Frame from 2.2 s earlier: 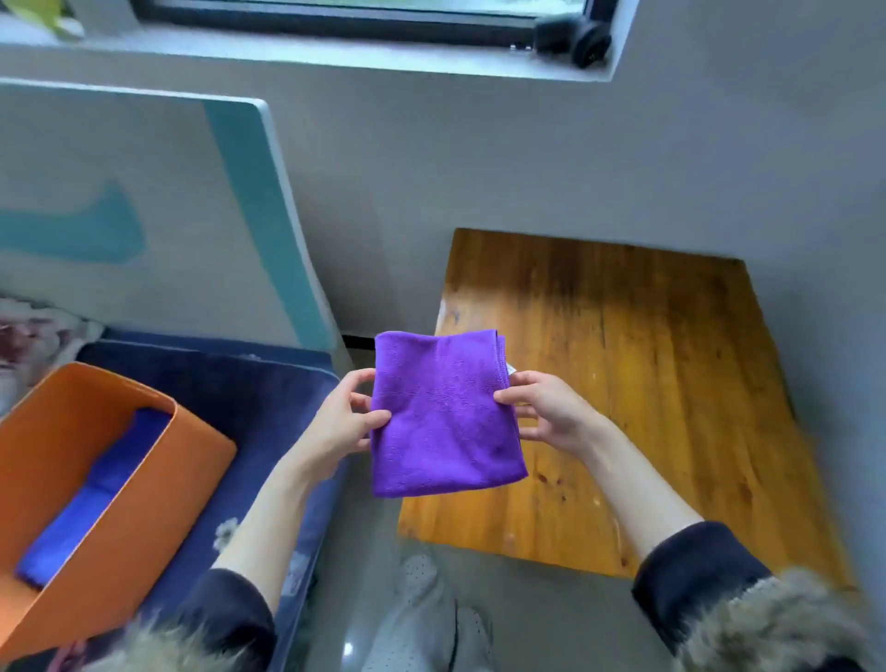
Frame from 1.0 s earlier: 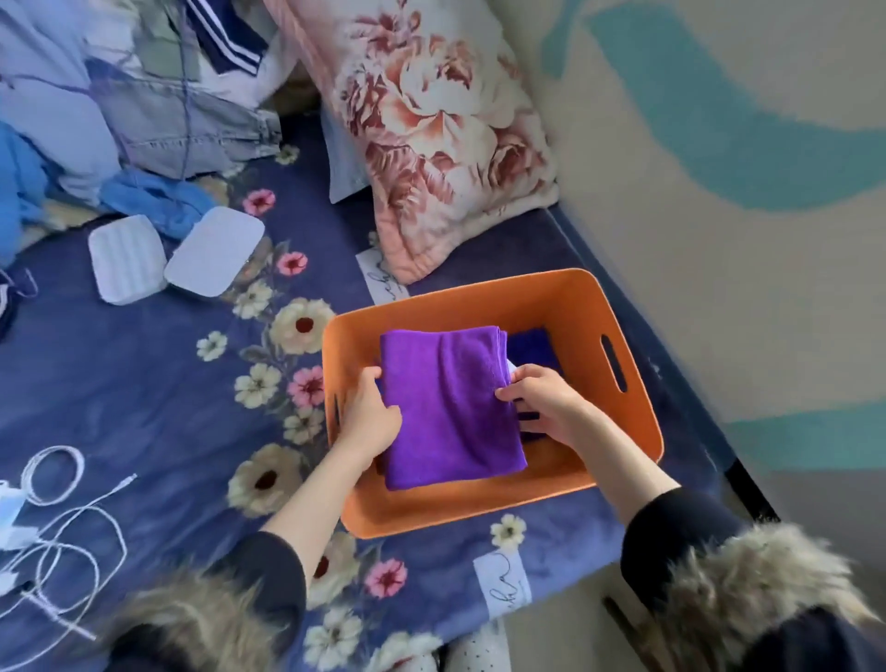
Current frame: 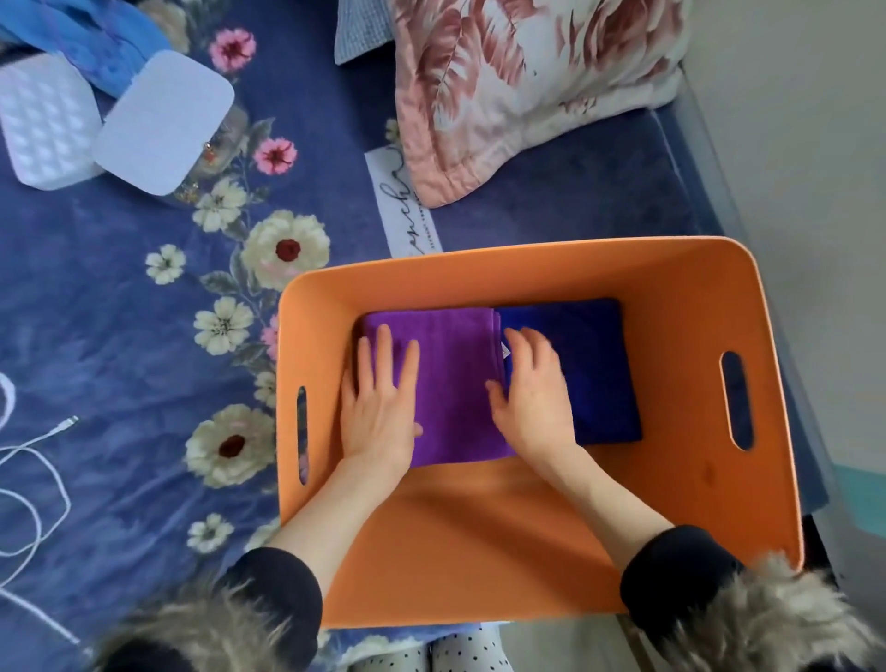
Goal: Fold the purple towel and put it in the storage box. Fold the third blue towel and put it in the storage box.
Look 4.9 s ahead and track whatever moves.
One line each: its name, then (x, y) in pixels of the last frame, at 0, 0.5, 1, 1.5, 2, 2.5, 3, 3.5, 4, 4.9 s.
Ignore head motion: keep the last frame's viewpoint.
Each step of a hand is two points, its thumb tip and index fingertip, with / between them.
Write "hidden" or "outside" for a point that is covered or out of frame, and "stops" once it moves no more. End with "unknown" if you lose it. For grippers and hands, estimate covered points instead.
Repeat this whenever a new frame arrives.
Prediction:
left hand: (421, 420)/(408, 334) (418, 443)/(414, 337) (433, 412)/(430, 355) outside unknown
right hand: (488, 384)/(508, 331) (457, 429)/(452, 337) (513, 403)/(530, 336) outside unknown

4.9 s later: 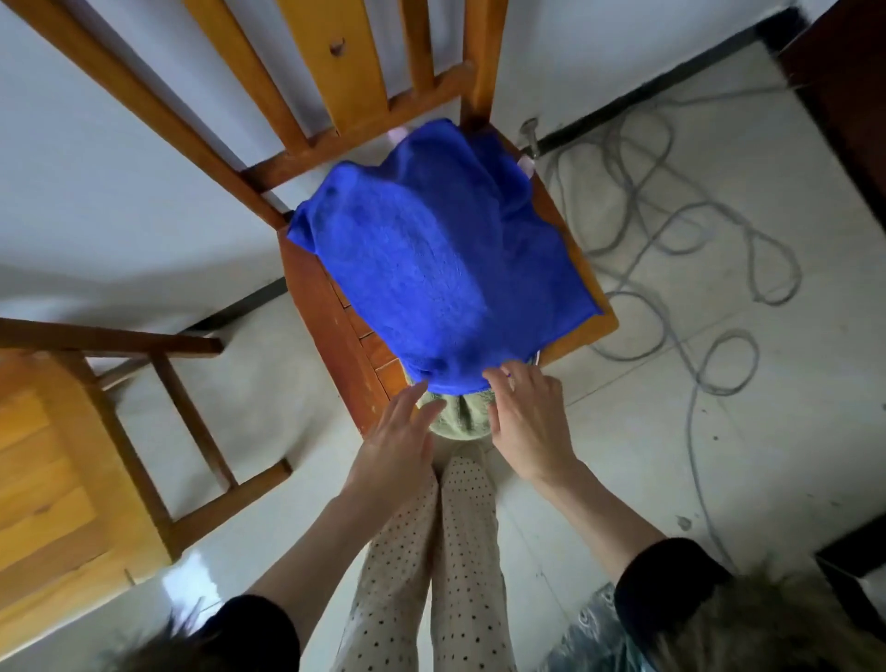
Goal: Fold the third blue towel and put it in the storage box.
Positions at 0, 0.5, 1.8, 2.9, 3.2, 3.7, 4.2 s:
blue towel with white tag: (440, 258) (433, 250) outside hidden hidden hidden hidden
left hand: (426, 427)/(443, 394) (454, 386)/(444, 365) unknown
right hand: (504, 417)/(493, 384) (484, 363)/(481, 364) unknown

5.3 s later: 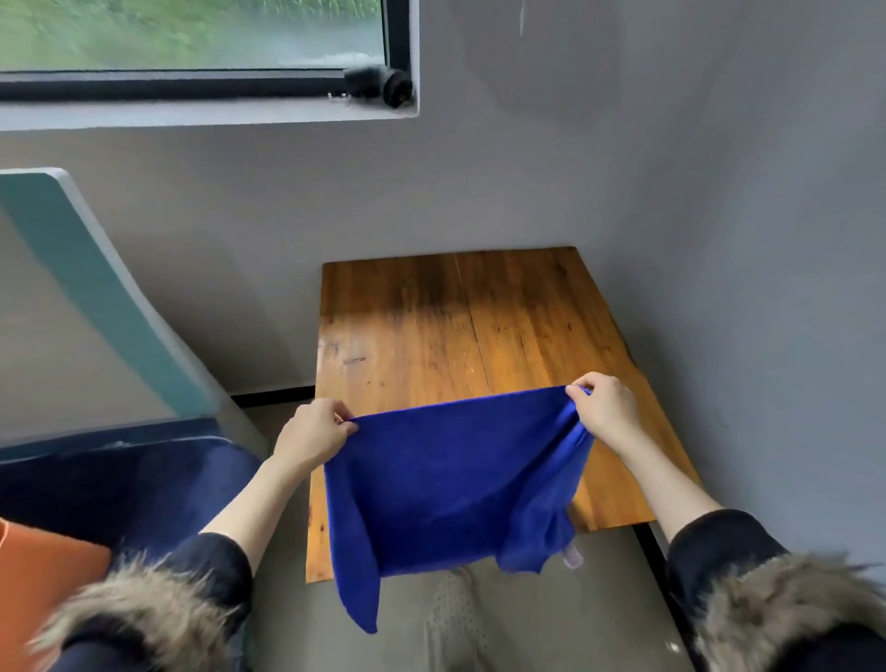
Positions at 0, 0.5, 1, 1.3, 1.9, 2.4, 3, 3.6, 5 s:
blue towel with white tag: (454, 485) (447, 454) (430, 460) (416, 462) (408, 460) (425, 464) (444, 429) (445, 432) (486, 419)
left hand: (351, 422)/(351, 422) (356, 378)/(366, 380) (328, 449)/(310, 441) (307, 434)/(305, 434) (297, 391)/(299, 382) (384, 451)/(378, 416) (407, 401)/(400, 372) (483, 418)/(480, 397) (487, 415)/(478, 396)
right hand: (572, 384)/(571, 392) (528, 365)/(524, 371) (417, 462)/(426, 433) (412, 470)/(423, 440) (415, 467)/(428, 440) (466, 442)/(483, 413) (495, 392)/(506, 368) (547, 419)/(547, 402) (617, 413)/(613, 393)

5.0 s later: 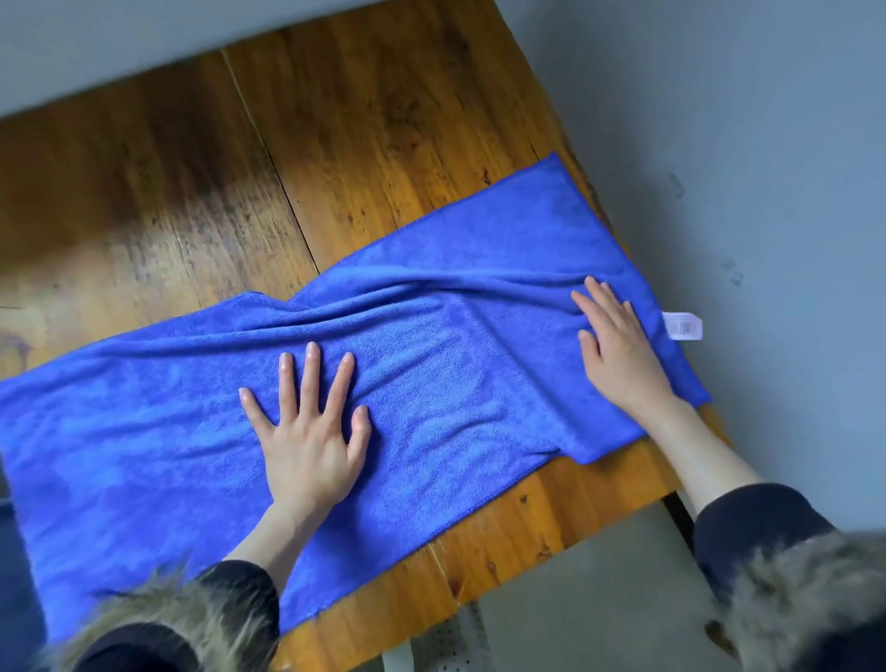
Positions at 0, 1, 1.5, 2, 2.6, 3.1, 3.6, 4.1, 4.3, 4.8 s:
blue towel with white tag: (363, 409) (334, 391) (345, 401) (364, 380) (409, 374) (471, 385) (471, 406) (427, 401) (382, 417) (231, 576)
left hand: (359, 406)/(344, 364) (357, 407)/(346, 360) (358, 408)/(346, 364) (392, 402)/(366, 349) (556, 339)/(616, 298) (613, 248)/(607, 258) (515, 187)/(511, 192) outside unknown
right hand: (587, 330)/(576, 293) (412, 229)/(412, 191) (547, 384)/(569, 340) (670, 351)/(703, 329) (669, 355)/(661, 343) (752, 352)/(757, 344) (797, 320)/(786, 310) outside outside (537, 585)/(517, 583)

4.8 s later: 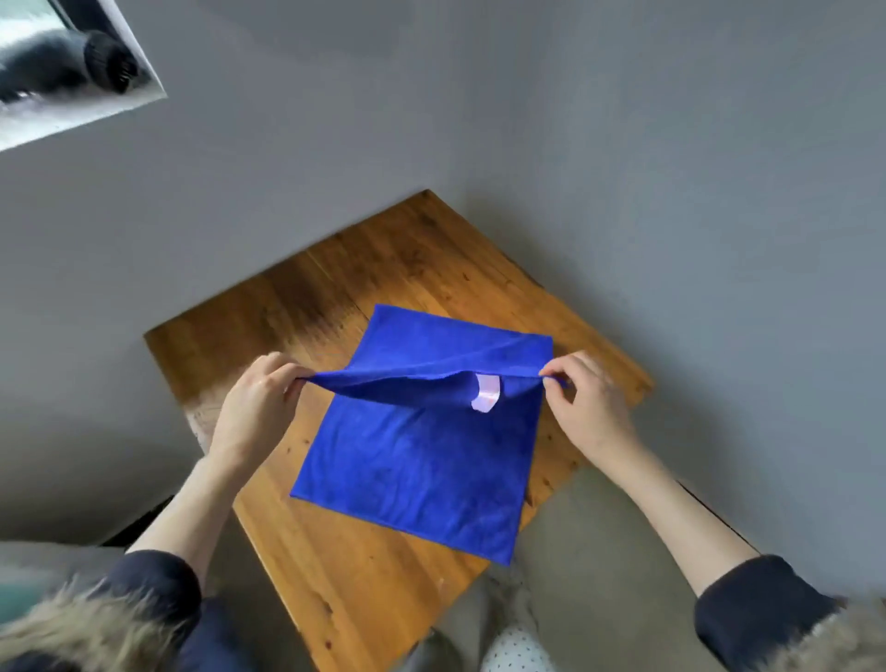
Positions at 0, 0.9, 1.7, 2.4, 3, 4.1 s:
blue towel with white tag: (436, 423) (425, 420) (394, 399) (396, 397) (394, 399) (378, 336)
left hand: (297, 385)/(309, 378) (364, 480)/(361, 444) (348, 534)/(325, 535) (341, 527)/(339, 528) (347, 569)/(358, 541) (123, 313)/(133, 299)
right hand: (551, 380)/(543, 377) (442, 492)/(466, 434) (519, 417)/(525, 409) (519, 429)/(524, 424) (532, 457)/(511, 440) (520, 196)/(504, 189)

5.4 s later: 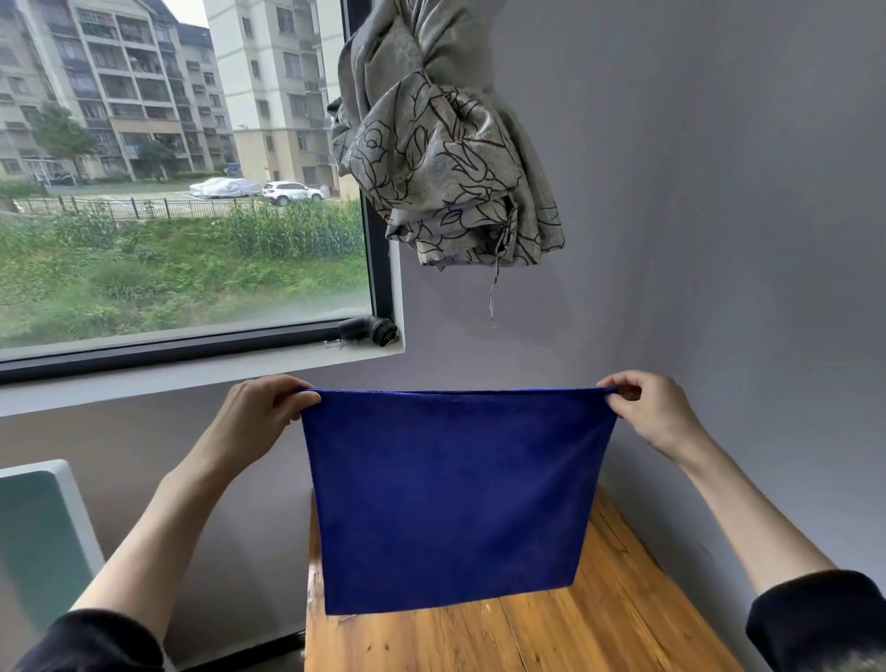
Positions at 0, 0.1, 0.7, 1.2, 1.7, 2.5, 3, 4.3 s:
blue towel with white tag: (454, 496) (452, 497) (455, 483) (444, 499) (450, 629) outside stops
left hand: (311, 394)/(316, 400) (310, 395)/(315, 399) (289, 386)/(308, 400) (313, 438)/(331, 443) outside (344, 630)/(354, 637) (355, 619)/(359, 623) outside/(400, 670)
right hand: (607, 395)/(596, 389) (607, 398)/(597, 392) (603, 378)/(589, 376) (564, 427)/(559, 420) (592, 642)/(582, 636) (563, 612)/(555, 608) (550, 604)/(541, 603) outside/(523, 647)

